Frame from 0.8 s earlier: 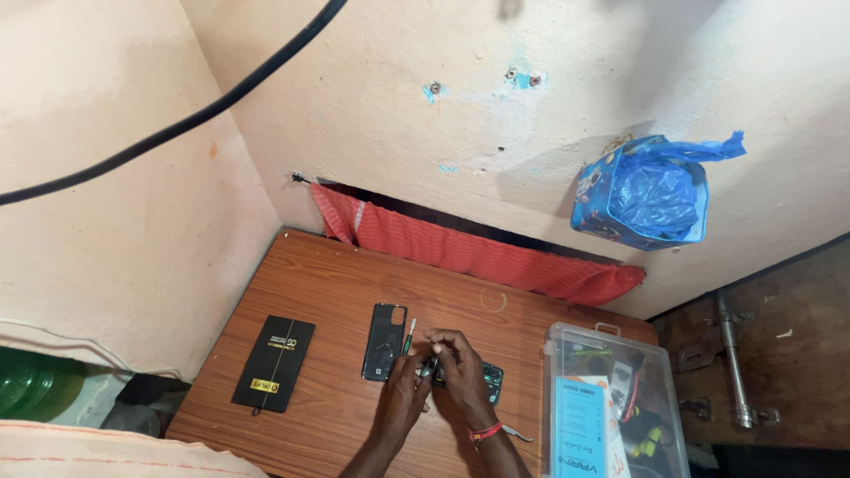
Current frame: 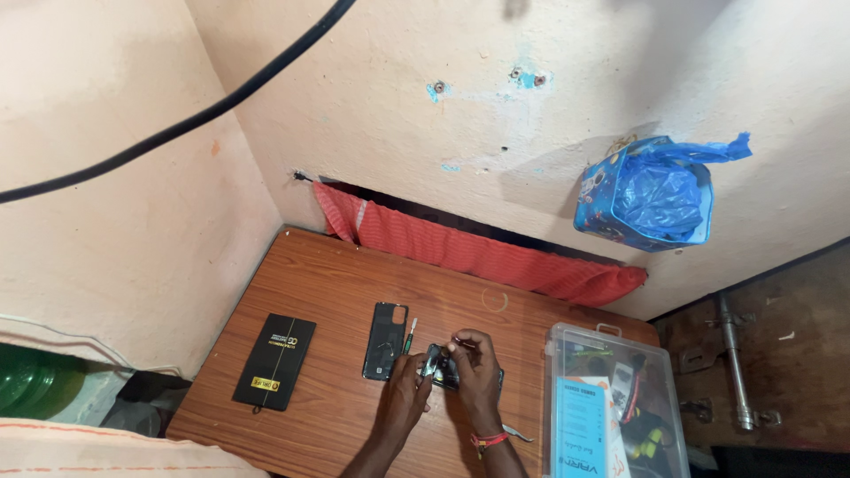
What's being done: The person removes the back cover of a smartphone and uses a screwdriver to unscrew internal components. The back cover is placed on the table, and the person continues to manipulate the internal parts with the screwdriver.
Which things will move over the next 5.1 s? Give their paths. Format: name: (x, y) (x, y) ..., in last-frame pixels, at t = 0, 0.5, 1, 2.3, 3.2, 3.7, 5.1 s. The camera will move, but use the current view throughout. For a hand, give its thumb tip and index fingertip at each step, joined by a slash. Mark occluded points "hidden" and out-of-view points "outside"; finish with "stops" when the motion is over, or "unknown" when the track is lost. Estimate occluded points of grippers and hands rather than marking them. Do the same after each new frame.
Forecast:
right hand: (452, 347)/(458, 340) (447, 352)/(453, 345) (442, 355)/(447, 347) (429, 363)/(436, 359) (434, 355)/(431, 350) (435, 355)/(428, 353) (424, 358)/(432, 352)

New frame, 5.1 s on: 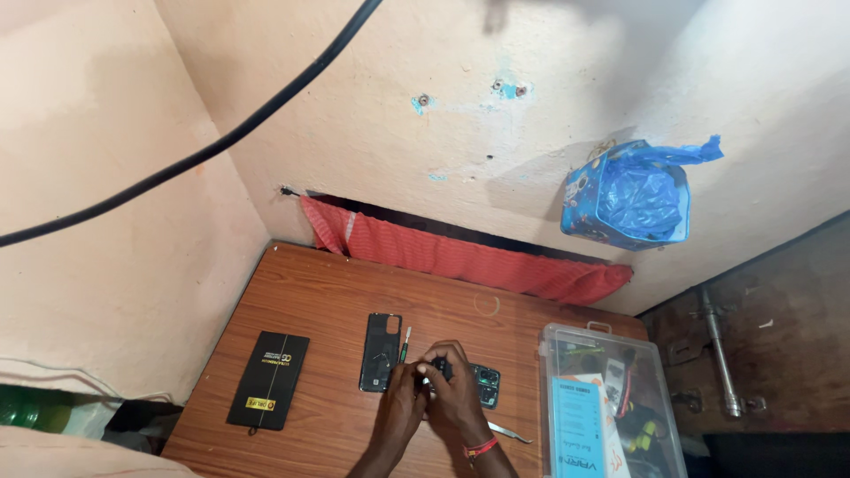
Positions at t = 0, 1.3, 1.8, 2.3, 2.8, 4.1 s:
opened black smartphone: (467, 381) (467, 381) (467, 381) (462, 379) (465, 391) (378, 388)
dark metal precision screwdriver: (432, 370) (403, 389) (405, 384) stops
left hand: (423, 385)/(421, 365) (406, 399)/(401, 371) (410, 391)/(403, 363) (465, 391)/(474, 361) (468, 406)/(476, 357) (379, 365)/(379, 357)
right hand: (421, 366)/(429, 359) (420, 374)/(417, 374) (481, 420)/(487, 415) (503, 445)/(498, 435) (490, 435)/(493, 424) (425, 385)/(421, 380)

